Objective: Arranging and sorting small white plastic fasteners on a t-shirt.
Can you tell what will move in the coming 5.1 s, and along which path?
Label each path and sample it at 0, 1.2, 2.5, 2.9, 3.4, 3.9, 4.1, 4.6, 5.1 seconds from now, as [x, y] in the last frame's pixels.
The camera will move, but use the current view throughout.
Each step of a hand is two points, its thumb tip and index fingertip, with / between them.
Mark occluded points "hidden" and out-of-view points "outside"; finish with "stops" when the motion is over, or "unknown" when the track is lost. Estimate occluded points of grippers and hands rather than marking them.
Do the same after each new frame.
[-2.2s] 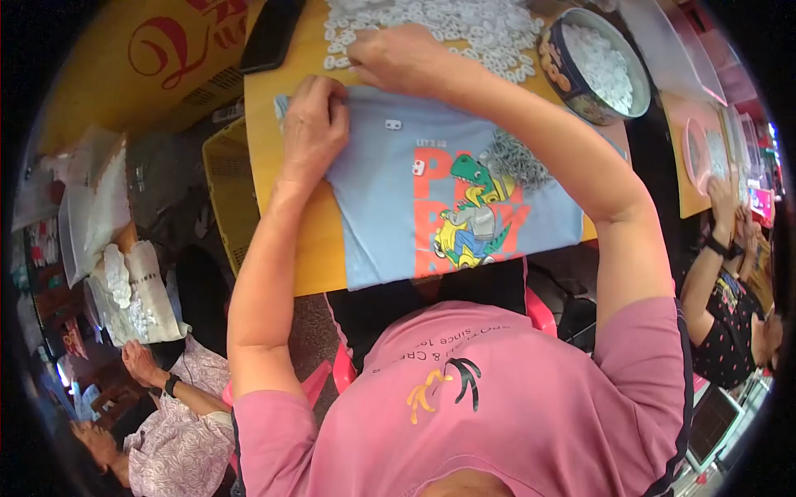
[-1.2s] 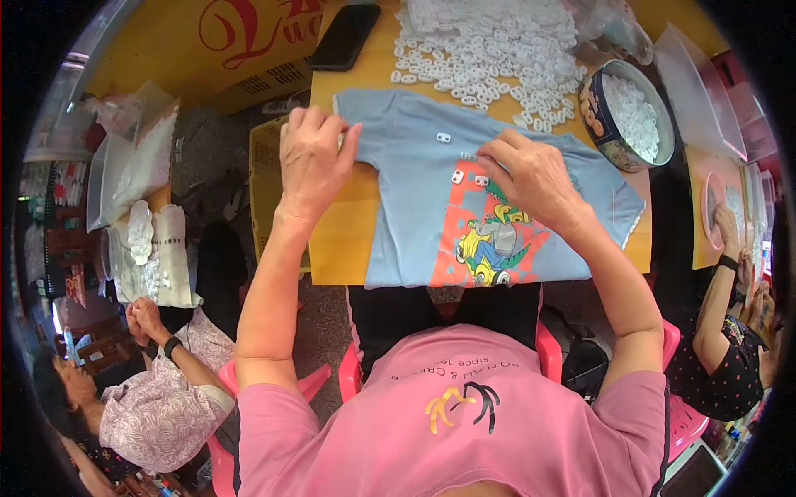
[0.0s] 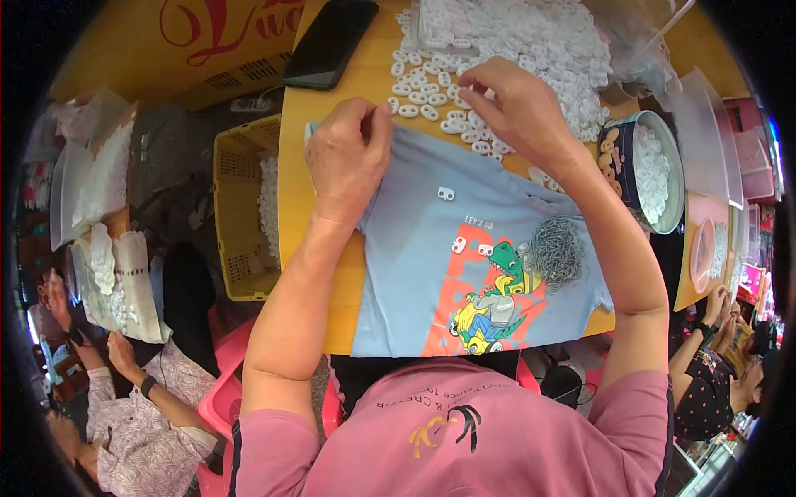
white two-hole plastic fastener: hidden hidden hidden hidden hidden hidden [496, 158] [541, 166] [489, 240]
right hand: [468, 92]/[468, 82] [427, 72]/[422, 65] [408, 83]/[406, 74] [397, 86]/[398, 77] [501, 156]/[502, 146] [521, 175]/[518, 164] [508, 165]/[505, 154] [530, 166]/[530, 156] [505, 146]/[502, 134]

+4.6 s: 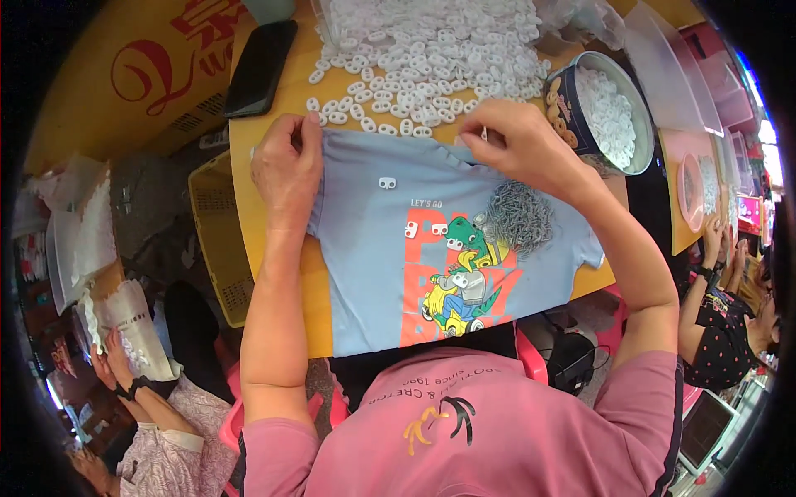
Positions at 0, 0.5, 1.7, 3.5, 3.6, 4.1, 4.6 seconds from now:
white two-hole plastic fastener: [484, 134] [445, 220] stops
white two-hole plastic fastener: hidden hidden hidden hidden [421, 100] [448, 88] [449, 202]
right hand: [469, 137]/[468, 127] [442, 123]/[437, 112] [420, 114]/[413, 101] [432, 101]/[433, 92] [429, 104]/[431, 94] [433, 104]/[437, 94] [429, 101]/[427, 91]

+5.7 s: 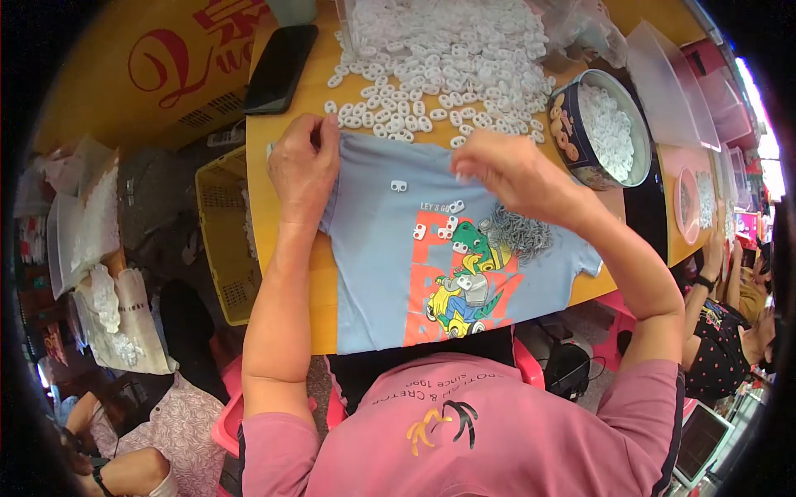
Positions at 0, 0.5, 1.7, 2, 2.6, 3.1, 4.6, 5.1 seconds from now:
white two-hole plastic fastener: [460, 175] [444, 211] [444, 211] [444, 211] [444, 211] hidden hidden hidden
handful of white plastic fasteners: hidden [397, 116] [384, 107] [394, 106] [402, 90] hidden hidden hidden
left hand: [333, 115]/[321, 130] [332, 118]/[322, 134] [326, 81]/[312, 88] [385, 84]/[357, 88] [396, 78]/[378, 83] [366, 150]/[378, 141] [453, 194]/[457, 184] [448, 189]/[457, 177]
right hand: [467, 160]/[460, 151] [444, 126]/[439, 113] [424, 136]/[438, 108] [427, 117]/[424, 112] [415, 88]/[409, 89] [434, 227]/[414, 214] [509, 160]/[520, 150] [490, 129]/[486, 116]

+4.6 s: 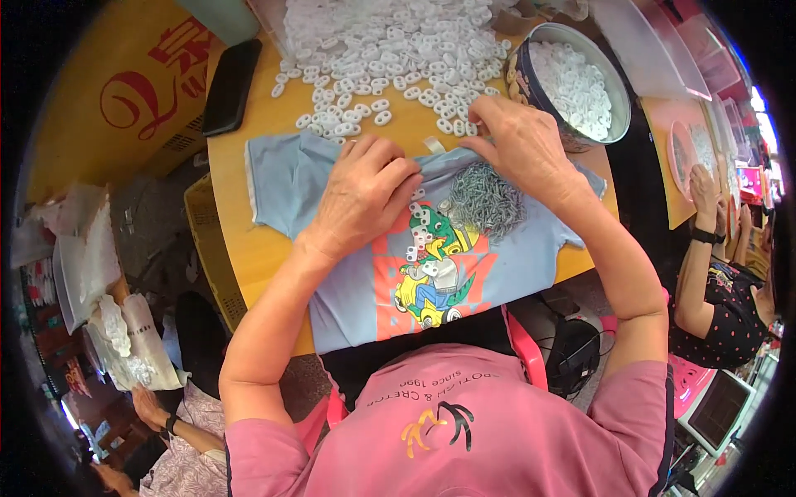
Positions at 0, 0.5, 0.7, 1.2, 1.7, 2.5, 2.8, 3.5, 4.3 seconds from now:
handful of white plastic fasteners: hidden hidden hidden hidden [351, 99] [356, 114] [348, 114] [349, 79] [345, 223]
left hand: [411, 180]/[412, 169] [404, 175]/[410, 162] [397, 173]/[405, 157] [391, 166]/[395, 139] [398, 162]/[399, 144] [307, 123]/[299, 104] [321, 152]/[315, 85] [353, 113]/[347, 91] [321, 206]/[331, 171]
right hand: [469, 135]/[479, 123] [440, 107]/[434, 93] [439, 115]/[434, 101] [412, 111]/[401, 99] [388, 88]/[376, 77] [419, 139]/[407, 92] [396, 145]/[378, 86] [353, 96]/[356, 87] [362, 180]/[343, 157]

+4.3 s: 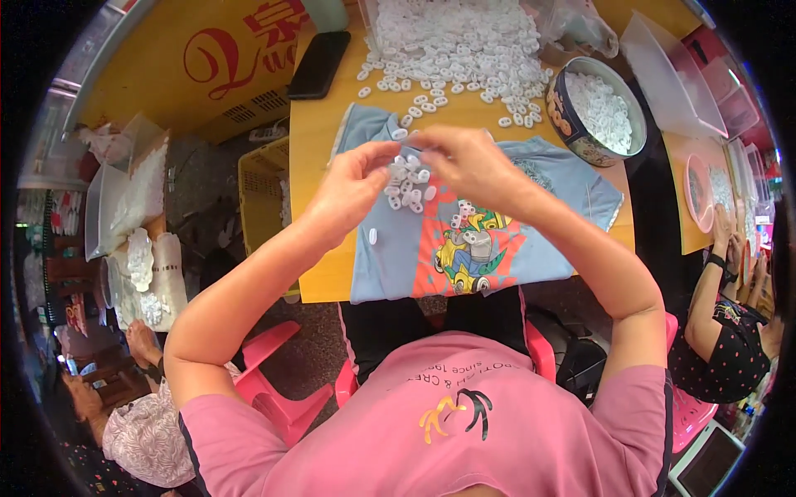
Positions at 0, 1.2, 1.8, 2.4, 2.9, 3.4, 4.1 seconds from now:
handful of white plastic fasteners: hidden [415, 103] [415, 103] [406, 103] [405, 103] [413, 97] [434, 95]
left hand: [387, 169]/[399, 145] [394, 175]/[400, 161] [384, 118]/[363, 71] [362, 80]/[361, 57] [390, 122]/[371, 77] [404, 114]/[405, 87] [423, 72]/[430, 63]
right hand: [426, 153]/[412, 135] [462, 143]/[459, 129] [433, 111]/[449, 85] [424, 125]/[441, 94] [417, 137]/[435, 92] [413, 111]/[422, 94] [430, 65]/[411, 73]

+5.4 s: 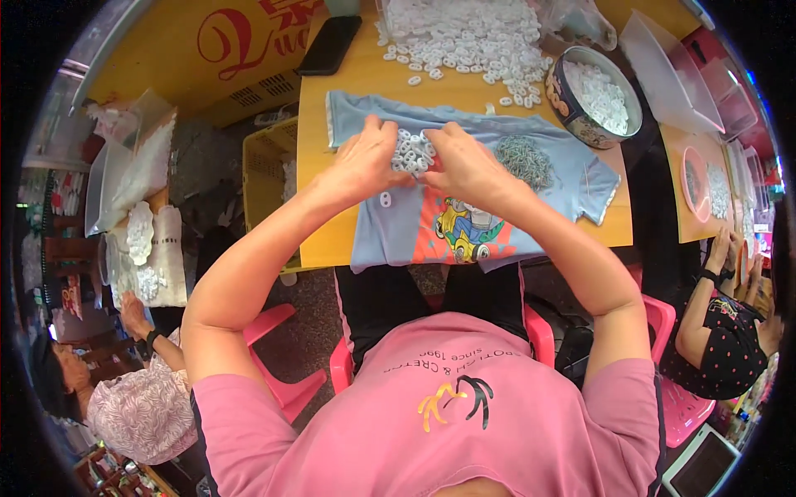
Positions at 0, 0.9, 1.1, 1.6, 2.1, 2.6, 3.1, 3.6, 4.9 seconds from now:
handful of white plastic fasteners: [412, 153] [437, 115] [492, 106] [626, 74] hidden hidden hidden hidden hidden
small cluster of white fasteners: hidden [417, 158] [417, 158] [417, 158] [405, 152] [394, 130] [415, 135] [463, 139] [634, 85]
left hand: [405, 180]/[391, 133] [438, 127]/[425, 106] [490, 108]/[479, 94] [430, 143]/[412, 144] [385, 200]/[382, 184] [384, 200]/[381, 188] [396, 145]/[389, 133] [420, 133]/[417, 123] [395, 115]/[396, 105]
right hand: [423, 174]/[427, 142] [434, 96]/[412, 102] [477, 76]/[468, 72] [633, 53]/[621, 46] [408, 162]/[406, 141] [401, 133]/[406, 128] [423, 114]/[425, 110] [474, 123]/[457, 128] [649, 54]/[638, 49]

